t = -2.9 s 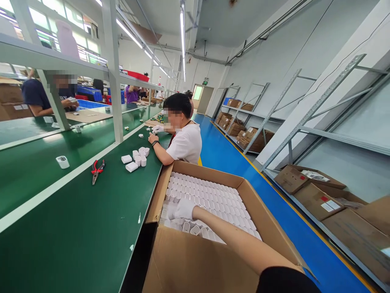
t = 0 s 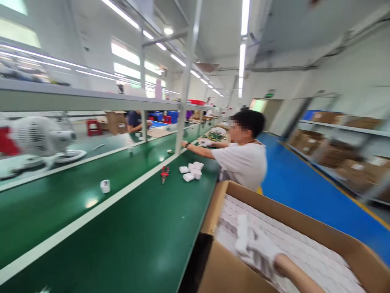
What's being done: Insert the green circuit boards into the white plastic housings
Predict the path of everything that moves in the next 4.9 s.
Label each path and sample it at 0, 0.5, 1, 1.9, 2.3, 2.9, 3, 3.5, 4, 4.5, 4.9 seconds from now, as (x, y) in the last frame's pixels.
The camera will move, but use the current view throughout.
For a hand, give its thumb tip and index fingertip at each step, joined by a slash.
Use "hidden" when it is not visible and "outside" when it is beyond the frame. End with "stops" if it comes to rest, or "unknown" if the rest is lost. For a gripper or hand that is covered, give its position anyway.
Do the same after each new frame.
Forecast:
bunch of white plastic housings: (245, 243) (141, 224) (110, 231) stops
right hand: (223, 229)/(224, 223) (142, 217)/(127, 202) (40, 254)/(31, 233) outside outside outside unknown

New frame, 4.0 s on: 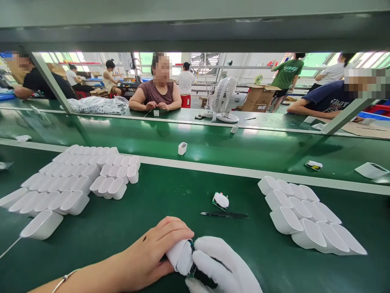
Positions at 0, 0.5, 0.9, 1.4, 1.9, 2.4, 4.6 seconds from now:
green circuit board with white cap: (186, 260) (188, 266) (191, 251) (193, 244) hidden hidden hidden
white plastic housing: (179, 256) (188, 264) (189, 246) (185, 234) (210, 262) (209, 244) (255, 156)
green circuit board with white cap: (314, 165) (314, 165) (314, 165) (314, 165) (314, 165) (314, 165) (187, 234)
left hand: (178, 255)/(193, 235) (185, 282)/(200, 241) (186, 262)/(193, 229) (178, 241)/(182, 217) (184, 267)/(192, 240) (177, 251)/(191, 235) unknown
right hand: (194, 276)/(186, 254) (182, 253)/(179, 244) (187, 246)/(184, 231) (193, 249)/(189, 221) (192, 245)/(183, 231) (204, 212)/(195, 211) (194, 234)/(188, 233)

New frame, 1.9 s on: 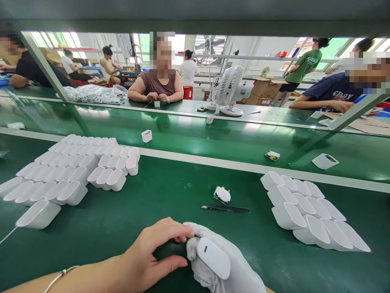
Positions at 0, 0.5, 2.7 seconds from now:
white plastic housing: (213, 258) (211, 239) (263, 150)
green circuit board with white cap: (272, 155) (272, 155) (188, 231)
left hand: (184, 261)/(193, 235) (177, 244)/(193, 229) unknown
right hand: (193, 239)/(183, 224) (206, 207)/(196, 205) (195, 227)/(189, 226)

